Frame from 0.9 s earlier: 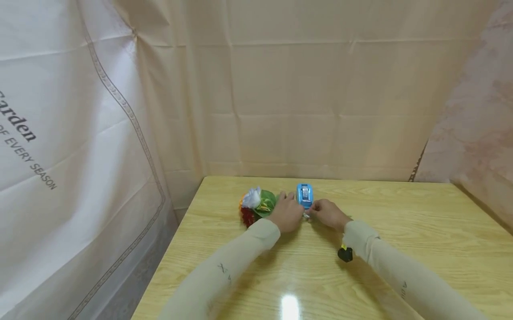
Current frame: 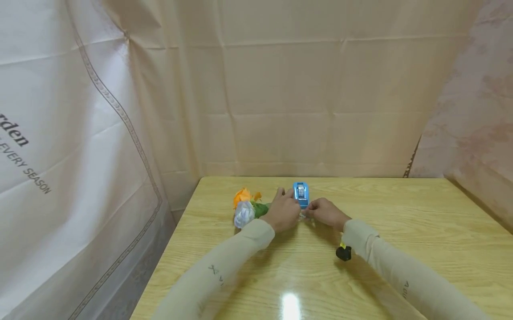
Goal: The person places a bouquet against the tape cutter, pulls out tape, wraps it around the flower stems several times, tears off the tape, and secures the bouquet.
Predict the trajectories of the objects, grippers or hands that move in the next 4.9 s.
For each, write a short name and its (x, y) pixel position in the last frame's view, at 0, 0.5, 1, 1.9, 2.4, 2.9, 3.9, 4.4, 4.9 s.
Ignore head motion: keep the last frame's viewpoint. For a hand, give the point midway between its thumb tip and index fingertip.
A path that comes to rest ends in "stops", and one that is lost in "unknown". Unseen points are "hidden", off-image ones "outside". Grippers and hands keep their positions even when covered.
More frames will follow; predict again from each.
bouquet of artificial flowers: (265, 210) (265, 211) (265, 210) (270, 203) (272, 198) (291, 188) (313, 181) (323, 182) (333, 182)
left hand: (296, 216) (294, 219) (295, 219) (301, 215) (300, 212) (300, 216) (310, 223) (314, 226) (326, 229)
right hand: (304, 214) (304, 217) (306, 218) (304, 221) (300, 222) (307, 215) (327, 209) (334, 209) (344, 210)

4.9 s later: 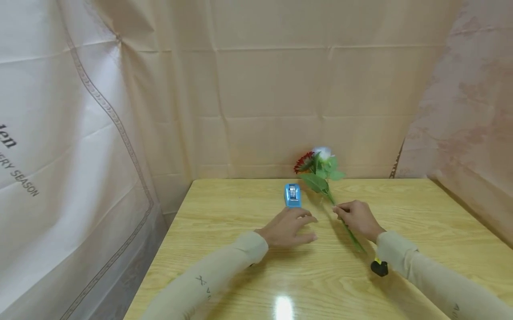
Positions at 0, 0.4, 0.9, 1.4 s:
bouquet of artificial flowers: (324, 183) (331, 184) (342, 186) (353, 187)
left hand: (317, 229) (325, 230) (335, 233) (344, 237)
right hand: (334, 210) (341, 211) (352, 212) (363, 213)

